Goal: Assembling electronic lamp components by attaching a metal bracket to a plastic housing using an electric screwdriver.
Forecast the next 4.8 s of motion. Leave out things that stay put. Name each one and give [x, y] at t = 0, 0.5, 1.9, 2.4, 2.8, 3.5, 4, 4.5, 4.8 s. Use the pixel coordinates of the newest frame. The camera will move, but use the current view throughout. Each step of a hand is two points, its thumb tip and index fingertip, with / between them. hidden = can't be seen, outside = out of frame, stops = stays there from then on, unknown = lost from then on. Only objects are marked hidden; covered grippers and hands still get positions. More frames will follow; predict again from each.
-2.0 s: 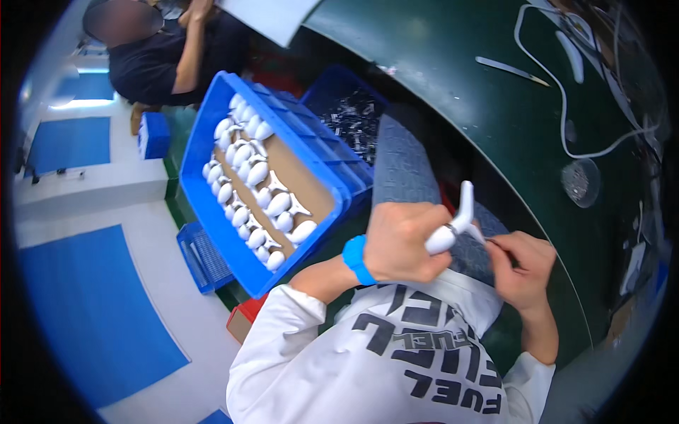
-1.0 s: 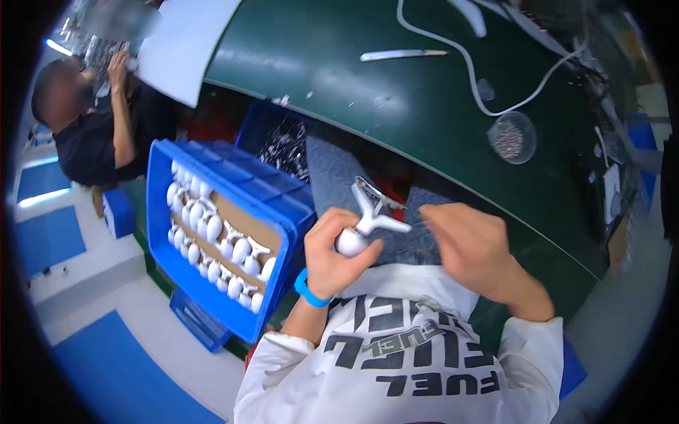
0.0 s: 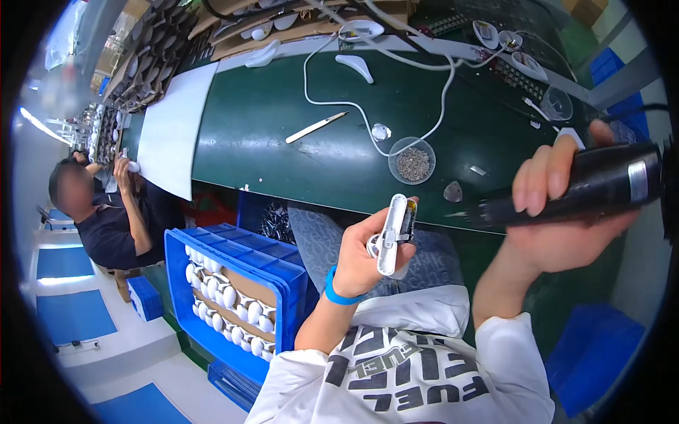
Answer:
white Y-shaped plastic device: [393, 240] [392, 244] [398, 193] [398, 192] [396, 192] [396, 192] [383, 188] [388, 186] [305, 195]
black electric screwdriver: [573, 189] [554, 205] [574, 160] [574, 206] [570, 207] [569, 212] [563, 155] [581, 173] [531, 125]
left hand: [417, 251]/[411, 203] [416, 254]/[409, 207] [416, 204]/[418, 160] [414, 184]/[418, 155] [415, 188]/[421, 157] [416, 190]/[417, 157] [400, 197]/[408, 155] [398, 203]/[412, 154] [311, 212]/[305, 185]
right hand: [640, 215]/[592, 106] [630, 254]/[573, 118] [631, 225]/[566, 97] [636, 255]/[585, 149] [637, 256]/[581, 161] [637, 258]/[571, 189] [628, 217]/[559, 87] [648, 234]/[597, 91] [532, 146]/[544, 110]

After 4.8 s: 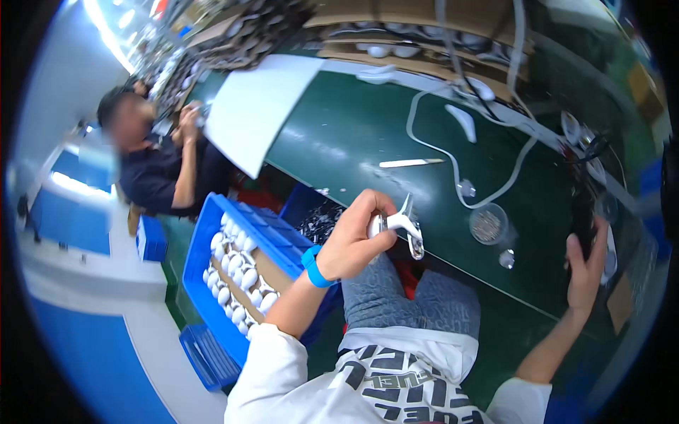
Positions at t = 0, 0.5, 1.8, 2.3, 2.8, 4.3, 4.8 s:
white Y-shaped plastic device: [393, 223] [258, 95] [266, 112] stops
white Y-shaped plastic device: hidden hidden [261, 241] [247, 271] [361, 279] [366, 263] [380, 267]
black electric screwdriver: [581, 220] [565, 205] hidden hidden [571, 234] stops
small metal pry pick: [507, 259] [507, 259] [507, 259] [507, 259] [507, 259] [507, 259] [483, 284]
left hand: [390, 238]/[392, 212] [265, 98]/[256, 95] [254, 241]/[264, 246] [240, 270]/[246, 264] [368, 293]/[362, 285] [371, 278]/[370, 273] [381, 280]/[384, 275]
right hand: [577, 237]/[593, 210] [566, 231]/[581, 208] [586, 215]/[588, 214] [555, 211]/[558, 204] [409, 283]/[406, 274] [524, 254]/[527, 249] [488, 291]/[491, 284]

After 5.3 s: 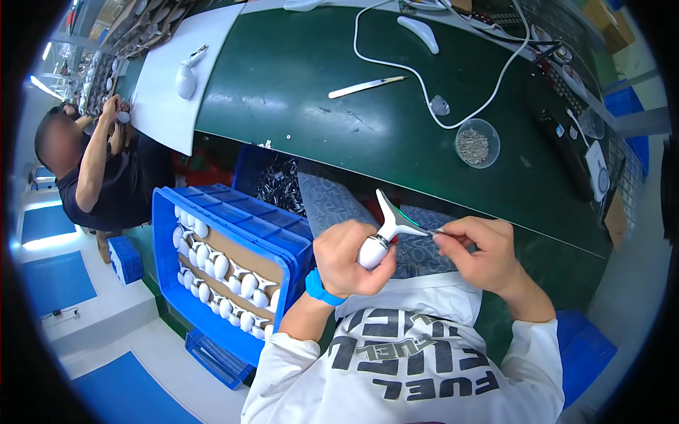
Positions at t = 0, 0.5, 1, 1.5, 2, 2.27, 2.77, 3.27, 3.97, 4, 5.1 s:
white Y-shaped plastic device: [383, 238] [381, 247] [370, 232] [384, 231] [410, 262] [407, 263] [394, 237] [399, 218] [430, 231] [429, 231] [447, 179]
black electric screwdriver: [565, 153] [565, 153] [565, 153] [565, 153] [565, 153] [565, 153] [565, 153] [565, 153] [617, 203] [617, 202] [610, 137]
small metal pry pick: [435, 232] [421, 240] [407, 224] [516, 169] stops
left hand: [387, 248]/[375, 237] [381, 254]/[373, 247] [380, 249]/[367, 236] [393, 252]/[387, 232] [399, 270]/[399, 257] [395, 274]/[395, 261] [418, 243]/[400, 243] [423, 223]/[409, 180] [455, 244]/[448, 194] [454, 244]/[448, 194] [472, 190]/[468, 141]
right hand: [442, 240]/[445, 237] [431, 246]/[431, 241] [419, 246]/[417, 229] [513, 192]/[524, 177] [431, 268]/[425, 238] [425, 276]/[425, 247] [434, 250]/[427, 240] [561, 152]/[573, 125] [652, 245]/[623, 133] [652, 246]/[622, 132] [642, 185]/[600, 90]

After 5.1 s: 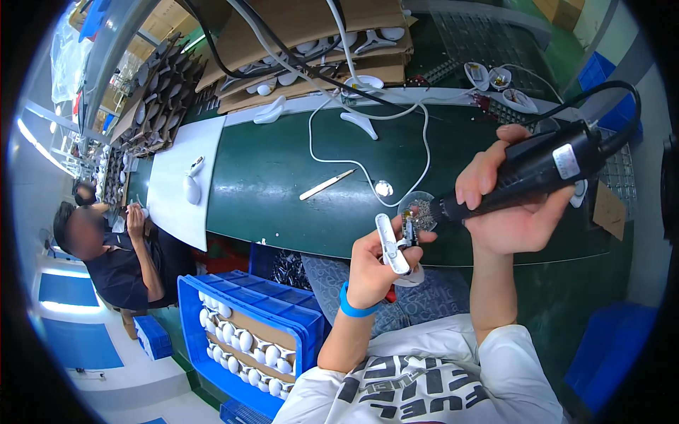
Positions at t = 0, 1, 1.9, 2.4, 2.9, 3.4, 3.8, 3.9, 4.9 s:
white Y-shaped plastic device: [398, 249] [404, 249] [403, 249] [405, 247] [400, 252] [384, 249] [258, 247] [208, 229] [159, 178]
black electric screwdriver: [522, 171] [544, 247] [540, 251] [540, 246] [530, 180] [548, 183] [565, 202] [571, 189] [520, 184]
left hand: [420, 254]/[413, 211] [421, 241]/[414, 207] [422, 242]/[417, 210] [422, 240]/[415, 209] [418, 256]/[416, 212] [406, 253]/[403, 210] [273, 248]/[257, 230] [220, 220]/[209, 212] [197, 286]/[185, 271]
right hand: [585, 193]/[505, 125] [609, 270]/[536, 190] [604, 277]/[530, 221] [606, 275]/[529, 214] [593, 212]/[502, 133] [612, 215]/[530, 124] [596, 204]/[558, 156] [591, 197]/[560, 159] [496, 203]/[498, 190]

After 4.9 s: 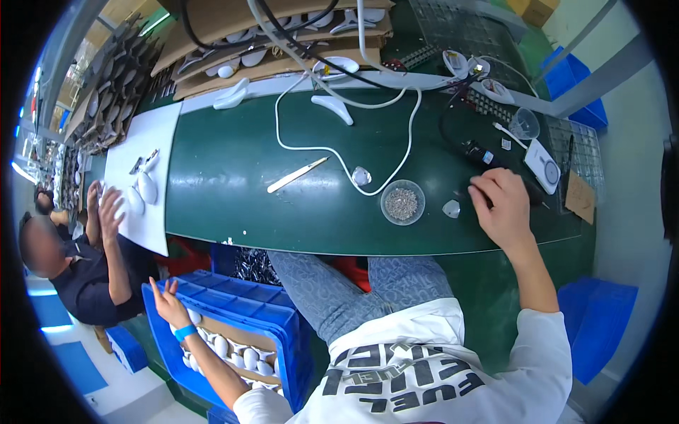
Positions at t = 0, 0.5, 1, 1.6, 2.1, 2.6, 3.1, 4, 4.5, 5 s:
white Y-shaped plastic device: hidden [195, 310] [200, 306] [232, 328] [310, 299] [308, 303] [307, 311] [317, 283] [317, 290] [329, 303]
small metal pry pick: [451, 209] [451, 209] [451, 209] [451, 209] [451, 209] [451, 209] [451, 209] [452, 206] [445, 223] [377, 286]
left hand: [163, 292]/[149, 277] [210, 347]/[193, 351] [211, 306]/[195, 304] [240, 328]/[235, 319] [329, 309]/[312, 295] [328, 310]/[309, 302] [325, 317]/[306, 311] [332, 295]/[313, 283] [335, 297]/[314, 289] [341, 306]/[326, 300]
right hand: [477, 190]/[479, 178] [488, 180]/[488, 178] [503, 170]/[504, 168] [347, 296]/[340, 287] [363, 294]/[355, 289] [365, 293]/[354, 290] [359, 292]/[353, 294] [466, 211]/[466, 197] [453, 232]/[454, 219] [386, 292]/[386, 285]

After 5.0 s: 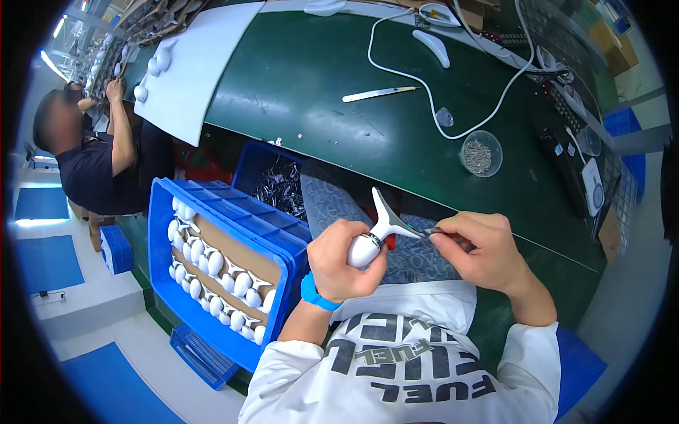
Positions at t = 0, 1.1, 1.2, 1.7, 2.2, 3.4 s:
white Y-shaped plastic device: [375, 236] [363, 238] [362, 238] [349, 230] [395, 230] [427, 231]
black electric screwdriver: [563, 172] [563, 172] [563, 172] [563, 172] [563, 172] [622, 186]
small metal pry pick: [431, 232] [400, 232] [398, 233] [392, 223] [510, 186] [510, 186]
left hand: [379, 246]/[368, 234] [366, 253]/[355, 239] [365, 252]/[354, 239] [363, 245]/[345, 231] [416, 243]/[411, 229] [448, 233]/[450, 182]
right hand: [437, 243]/[440, 235] [413, 260]/[412, 243] [411, 258]/[411, 240] [417, 246]/[412, 226] [491, 211]/[498, 196] [649, 201]/[624, 139]

